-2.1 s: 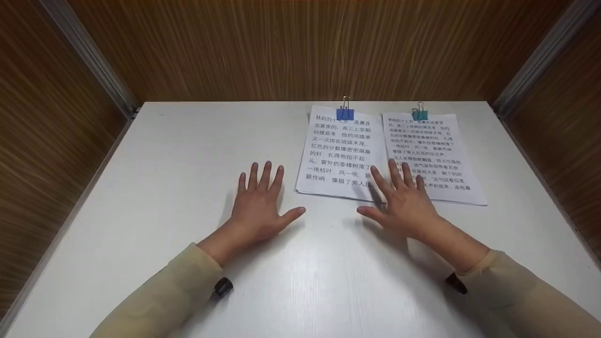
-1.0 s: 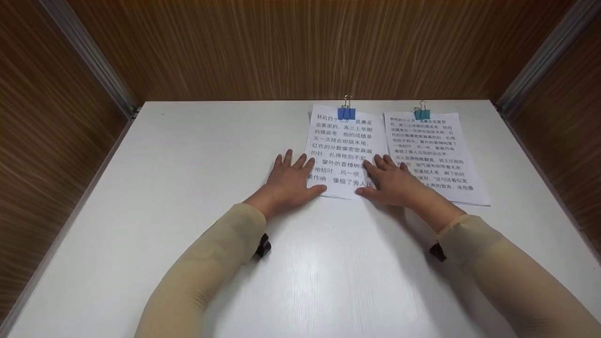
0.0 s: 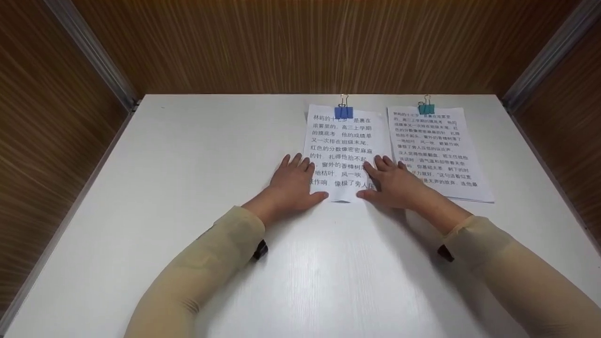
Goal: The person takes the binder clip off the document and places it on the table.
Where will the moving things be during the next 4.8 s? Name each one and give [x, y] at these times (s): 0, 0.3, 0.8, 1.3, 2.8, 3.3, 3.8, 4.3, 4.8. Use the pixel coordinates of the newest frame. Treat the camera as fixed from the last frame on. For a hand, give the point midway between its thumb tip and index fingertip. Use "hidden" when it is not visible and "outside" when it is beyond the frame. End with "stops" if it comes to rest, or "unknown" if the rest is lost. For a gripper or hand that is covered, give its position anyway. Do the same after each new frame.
large-print paper stack: [341, 152] [341, 156] [337, 168] [335, 179] [336, 195] stops
blue binder clip: [344, 112] [342, 115] [337, 124] [334, 133] [331, 146] stops
left hand: [324, 176] [324, 181] [321, 194] [319, 207] [314, 226] stops

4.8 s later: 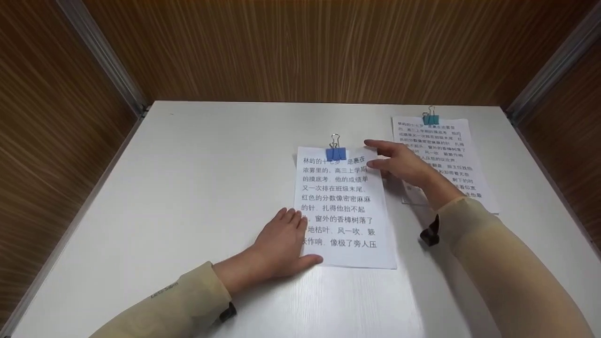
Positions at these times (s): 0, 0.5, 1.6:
left hand: [319, 234] [319, 234] [321, 155]

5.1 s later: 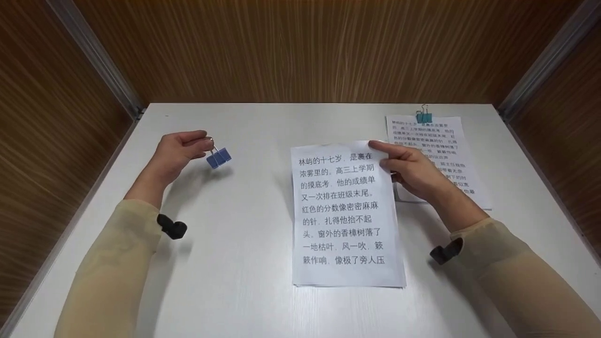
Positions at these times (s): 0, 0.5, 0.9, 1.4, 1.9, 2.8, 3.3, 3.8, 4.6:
blue binder clip: [219, 158] [206, 171] [204, 173] stops
left hand: [215, 135] [204, 148] [200, 152] [201, 154] [198, 151] [266, 159] [299, 194] [315, 218] [315, 227]
right hand: [379, 151] [379, 150] [379, 150] [378, 151] [377, 151] [370, 146] [373, 153] [370, 205] [374, 231]

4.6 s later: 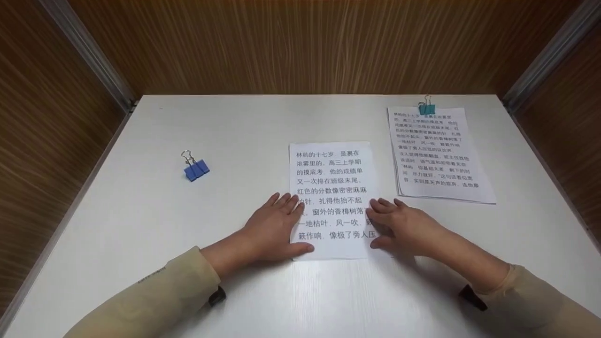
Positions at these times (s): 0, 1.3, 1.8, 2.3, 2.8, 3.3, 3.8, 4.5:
large-print paper stack: [334, 197] [300, 187] [281, 187] [265, 188] stops
left hand: [313, 222] [277, 210] [258, 212] [243, 213] [241, 214] [241, 213] [242, 213] [326, 175]
right hand: [374, 226] [336, 212] [316, 212] [303, 212] [300, 212] [300, 212] [331, 194] [441, 167]

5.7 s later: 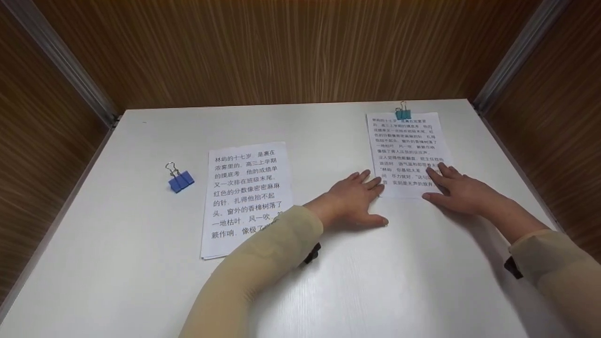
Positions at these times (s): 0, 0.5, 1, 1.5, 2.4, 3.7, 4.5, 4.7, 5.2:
small-print paper stack with teal clip: [411, 155] [408, 156] [392, 161] [377, 167] [355, 183] [346, 196] stops
left hand: [390, 200] [384, 203] [371, 210] [355, 219] [334, 243] [326, 261] [324, 169] [321, 157] [317, 151]
right hand: [431, 180] [424, 183] [411, 187] [397, 195] [377, 213] [369, 229] stops

